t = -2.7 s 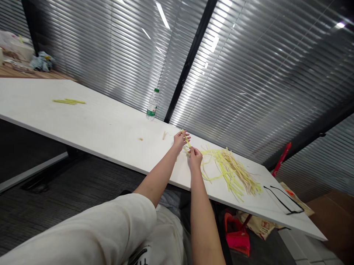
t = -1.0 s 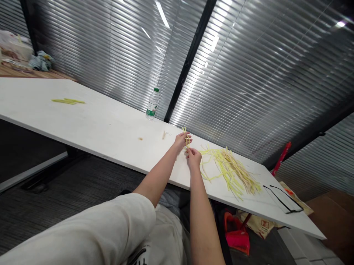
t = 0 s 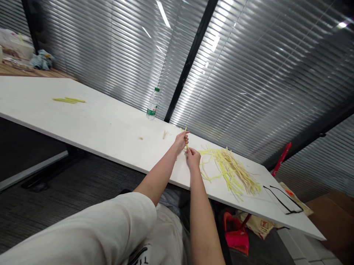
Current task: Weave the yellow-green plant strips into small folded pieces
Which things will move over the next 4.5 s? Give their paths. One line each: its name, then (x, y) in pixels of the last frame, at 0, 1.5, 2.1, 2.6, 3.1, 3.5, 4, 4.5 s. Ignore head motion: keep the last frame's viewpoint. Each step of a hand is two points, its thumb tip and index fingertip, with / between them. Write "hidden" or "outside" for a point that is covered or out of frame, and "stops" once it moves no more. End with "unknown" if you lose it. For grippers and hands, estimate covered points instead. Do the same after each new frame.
yellow-green plant strips being woven: (186, 145) (186, 146) (192, 147) (195, 146) (197, 145) (197, 144) (196, 142) (196, 141)
left hand: (186, 131)/(188, 132) (176, 128)/(182, 132) (189, 133)/(195, 137) (196, 139)/(198, 143) (199, 141)/(200, 147) (201, 144)/(203, 150) (199, 141)/(204, 146) (198, 139)/(204, 143)
right hand: (188, 148)/(186, 149) (188, 148)/(186, 151) (198, 146)/(196, 147) unknown

